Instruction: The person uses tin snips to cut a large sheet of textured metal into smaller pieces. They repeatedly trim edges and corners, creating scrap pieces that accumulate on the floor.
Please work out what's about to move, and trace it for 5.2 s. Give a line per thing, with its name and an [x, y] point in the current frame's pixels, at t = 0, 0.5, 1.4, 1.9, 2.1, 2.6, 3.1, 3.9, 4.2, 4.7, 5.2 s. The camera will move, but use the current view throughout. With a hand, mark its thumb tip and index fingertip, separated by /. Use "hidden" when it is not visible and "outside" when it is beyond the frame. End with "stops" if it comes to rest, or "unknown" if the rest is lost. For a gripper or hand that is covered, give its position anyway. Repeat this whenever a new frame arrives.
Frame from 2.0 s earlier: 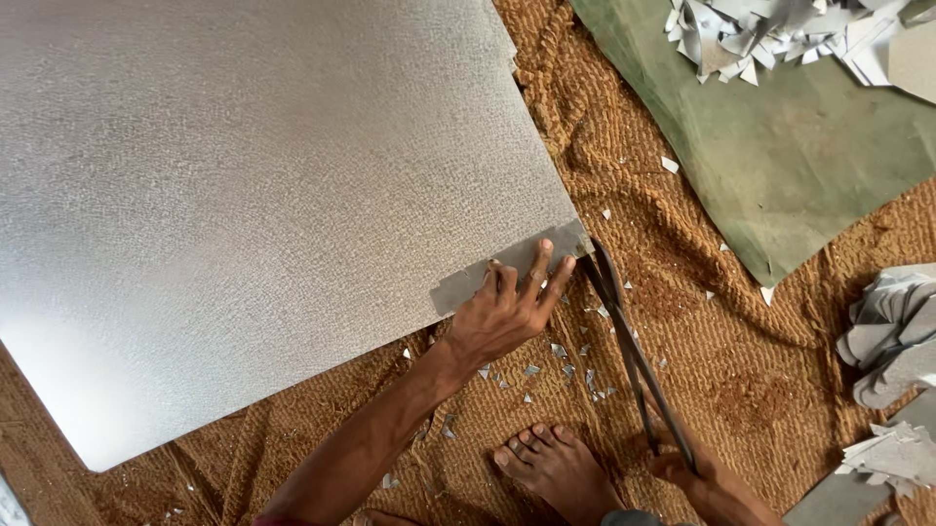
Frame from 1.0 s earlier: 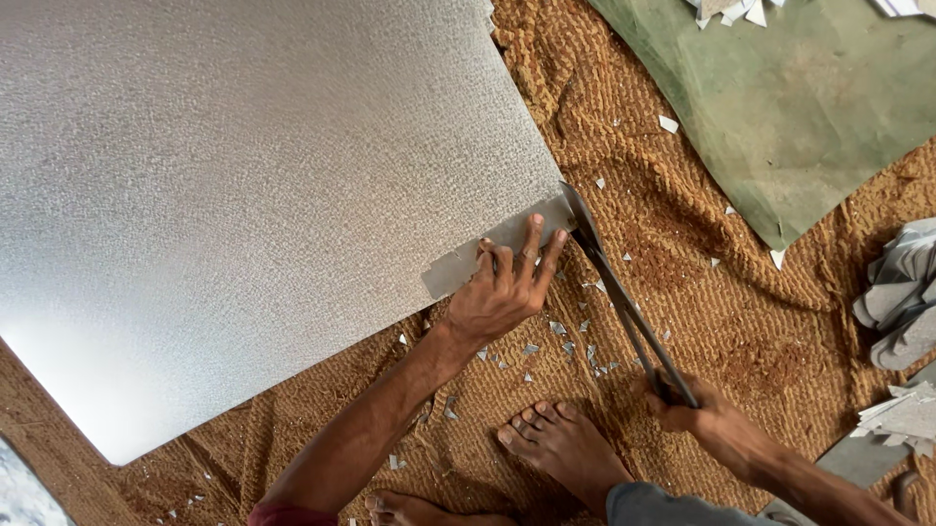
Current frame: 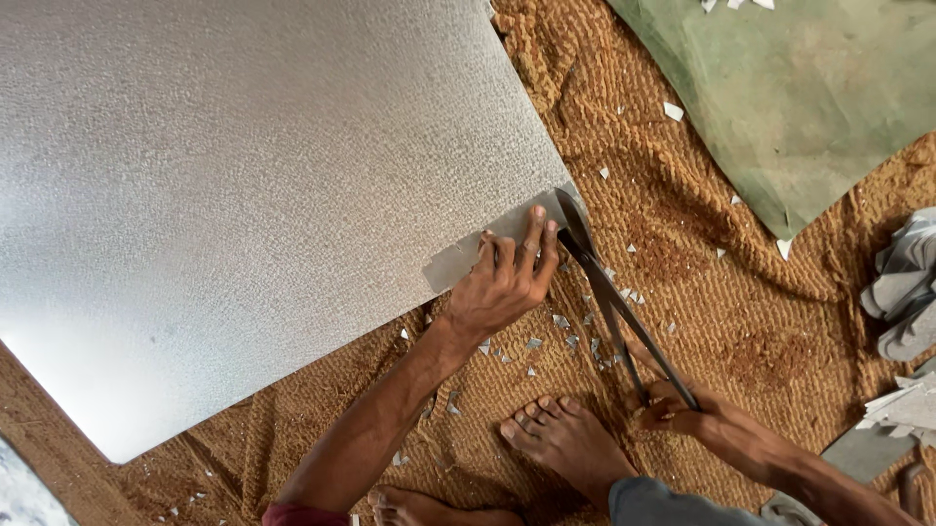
long black tin snips: [608, 292] [611, 287] [601, 322] [598, 293] [593, 298] [598, 289] [607, 293] [591, 304] [595, 300] [600, 293] [615, 308]
large textured metal sheet: [254, 175] [258, 180] [260, 188] [265, 196] [264, 197] [264, 208] [255, 212] [286, 203] [290, 211] [288, 219] [285, 210]
notched gray metal template strip: [500, 240] [499, 239] [502, 236] [504, 236] [505, 235] [506, 233] [506, 237] [525, 215] [529, 216] [525, 215] [537, 192]
left hand: [535, 249]/[544, 225] [536, 250]/[543, 225] [527, 248]/[528, 231] [525, 251]/[520, 241] [527, 252]/[522, 238] [518, 255]/[529, 232] [492, 266]/[496, 270] [507, 249]/[506, 258] [512, 251]/[510, 265] [451, 280]/[458, 283] [466, 259]/[470, 259]
right hand: [679, 418]/[641, 371] [671, 400]/[653, 354] [658, 445]/[637, 375] [663, 424]/[630, 404] [632, 424]/[623, 377] [632, 393]/[623, 394] [651, 420]/[635, 397] [636, 443]/[607, 350] [638, 434]/[614, 389] [643, 422]/[636, 395] [659, 441]/[633, 374]

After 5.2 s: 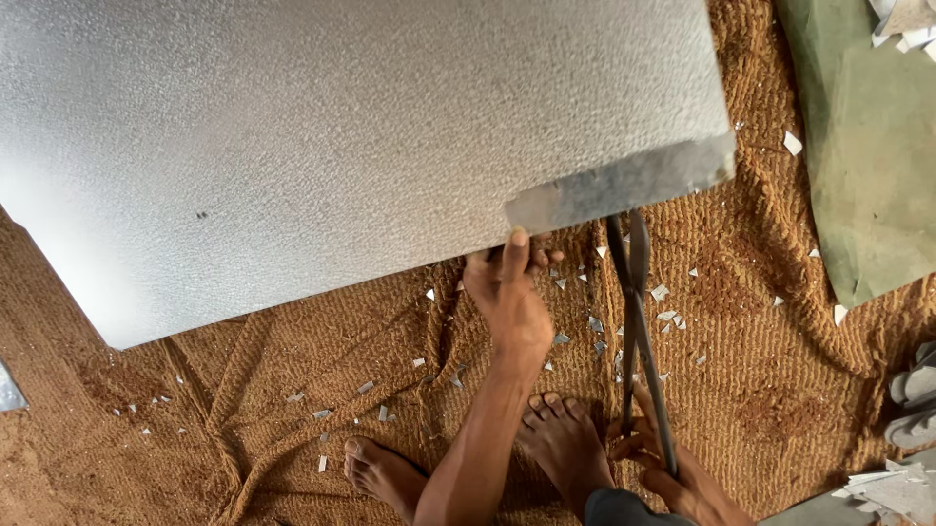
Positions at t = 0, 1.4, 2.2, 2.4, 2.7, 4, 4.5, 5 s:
long black tin snips: [636, 321] [603, 300] [646, 216] [652, 215] [651, 215] [681, 302] [653, 262] [652, 256]
large textured metal sheet: [344, 124] [361, 126] [357, 110] [362, 116] [360, 120] [360, 112] [369, 114] [374, 128]
notched gray metal template strip: [620, 184] [648, 159] [704, 45] [704, 50] [705, 48] [649, 125] stops
left hand: [522, 233]/[524, 235] [534, 207]/[514, 237] [627, 150]/[642, 166] [630, 156]/[641, 171] [633, 157]/[641, 171] [611, 196]/[609, 229] [630, 190]/[631, 201] [637, 194]/[633, 197]
right hand: [647, 459]/[634, 389] [620, 453]/[606, 388] [564, 383]/[578, 314] [568, 380]/[570, 320] [558, 370]/[576, 301] [643, 453]/[658, 368] [585, 417]/[604, 327] [562, 407]/[587, 335]

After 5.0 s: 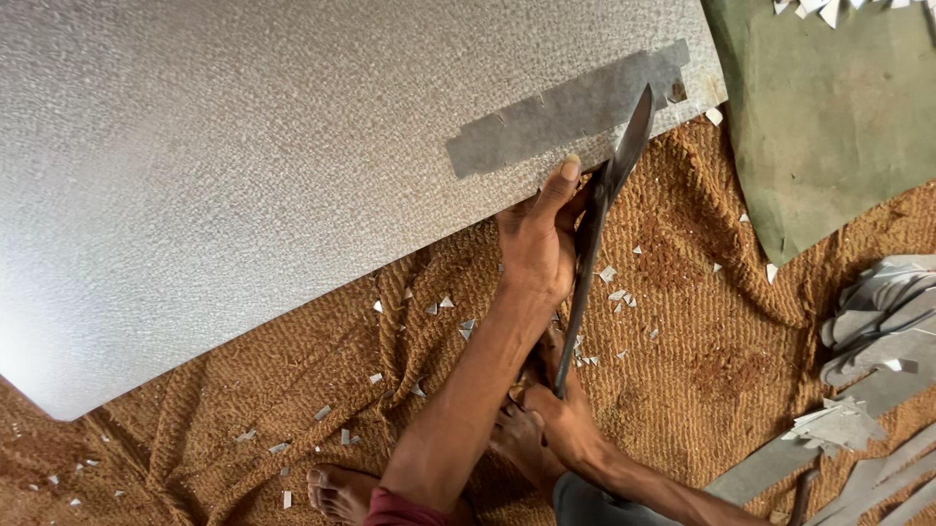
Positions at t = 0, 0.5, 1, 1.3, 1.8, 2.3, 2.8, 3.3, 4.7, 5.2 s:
long black tin snips: [594, 237] [587, 234] [632, 342] [615, 321] [599, 310] [498, 284] [507, 238] [510, 259] [500, 291] [503, 283]
large textured metal sheet: [285, 134] [292, 135] [257, 143] [211, 180] [220, 179] [271, 171] [249, 195] [254, 198] [252, 204] [256, 207]
notched gray metal template strip: [569, 111] [570, 111] [483, 168] [424, 214] [338, 259] [258, 299] [241, 318] stops
left hand: [570, 177]/[568, 180] [566, 183]/[574, 183] [461, 221]/[480, 227] [412, 259]/[417, 261] [368, 289]/[356, 296] [278, 338]/[283, 346] [363, 347]/[363, 339] [362, 348]/[364, 343] [365, 363]/[357, 348] [373, 363]/[359, 348]
right hand: [525, 399]/[541, 323] [514, 386]/[510, 357] [659, 468]/[639, 399] [662, 449]/[640, 391] [695, 408]/[654, 363] [613, 304]/[562, 270] [614, 232]/[587, 208] [611, 278]/[597, 264] [616, 327]/[598, 315] [617, 318]/[622, 304]

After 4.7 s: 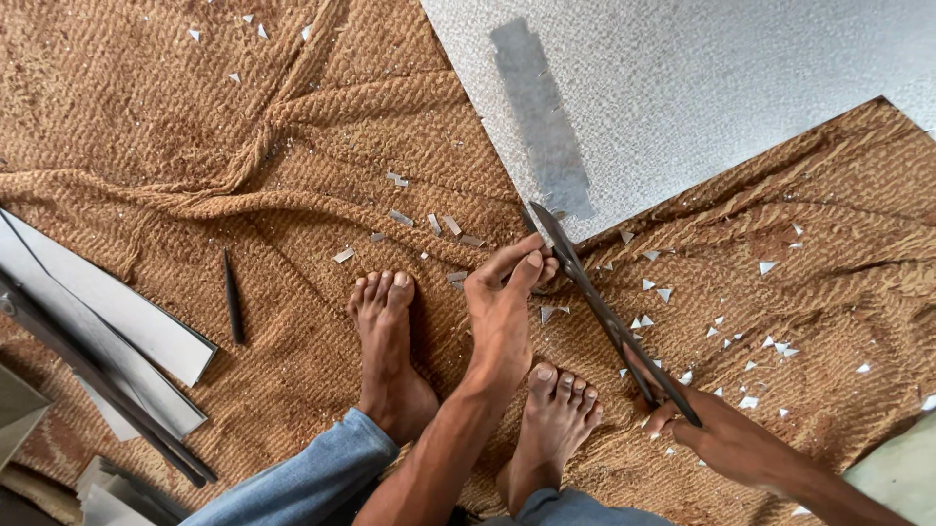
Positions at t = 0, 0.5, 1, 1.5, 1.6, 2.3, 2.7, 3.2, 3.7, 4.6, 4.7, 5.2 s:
long black tin snips: [607, 317] [607, 313] [598, 306] [596, 314] [602, 318] [605, 325] [605, 324] [608, 324] [618, 347] [684, 373] [688, 373] [668, 360]
large textured metal sheet: [658, 70] [655, 75] [655, 78] [661, 77] [670, 82] [670, 82] [669, 90] [665, 93] [683, 106] [651, 78] [652, 79] [642, 64]
notched gray metal template strip: [540, 120] [539, 120] [539, 119] [547, 123] [565, 132] [565, 132] [565, 132] [565, 132] [623, 152] [706, 204] stops
left hand: [538, 258]/[539, 239] [540, 264]/[539, 241] [541, 267]/[540, 240] [541, 239]/[536, 245] [546, 248]/[544, 257] [530, 233]/[528, 247] [531, 213]/[532, 197] [526, 219]/[531, 197] [589, 249]/[590, 222] [707, 281]/[701, 292] stops
right hand: [671, 436]/[650, 410] [669, 429]/[668, 422] [670, 429]/[667, 423] [651, 444]/[633, 422] [654, 452]/[634, 428] [649, 448]/[639, 409] [641, 446]/[648, 384] [657, 447]/[649, 425] [618, 493]/[594, 451] [698, 496]/[694, 470] [697, 500]/[685, 467] [602, 483]/[596, 438]

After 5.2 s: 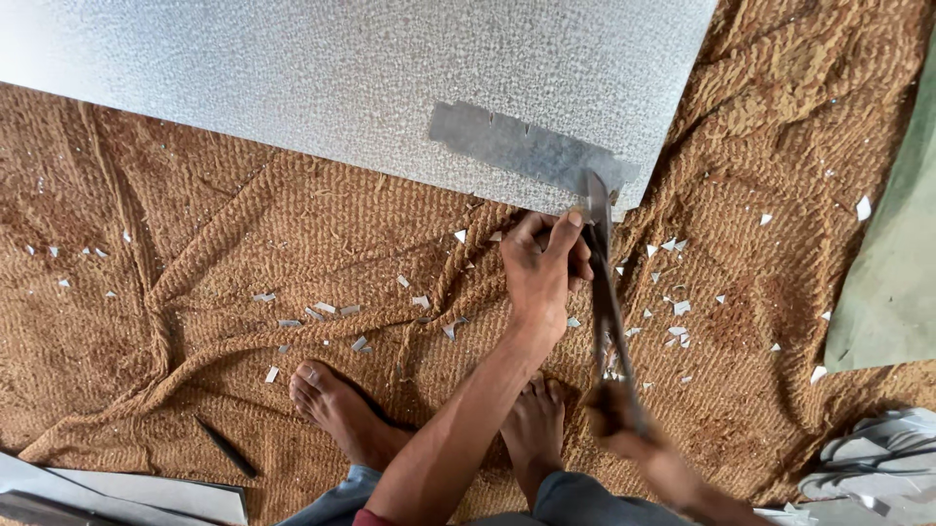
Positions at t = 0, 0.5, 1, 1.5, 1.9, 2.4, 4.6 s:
long black tin snips: [605, 297] [698, 352] [673, 378] [673, 378] [673, 378] [673, 378] hidden
large textured metal sheet: [395, 73] [370, 49] [350, 42] [357, 46] [366, 61] [361, 57] outside
notched gray metal template strip: [529, 149] [533, 148] [534, 145] [532, 135] [529, 139] [532, 138] [271, 282]
left hand: [576, 218]/[577, 230] [603, 214]/[579, 215] [596, 235]/[576, 223] [537, 196]/[547, 207] [544, 222]/[529, 207] [551, 173]/[525, 174] outside
right hand: [606, 441]/[588, 399] [675, 456]/[705, 411] [666, 198]/[659, 183] [616, 165]/[628, 163] [613, 173]/[622, 170] [617, 165]/[624, 166] unknown

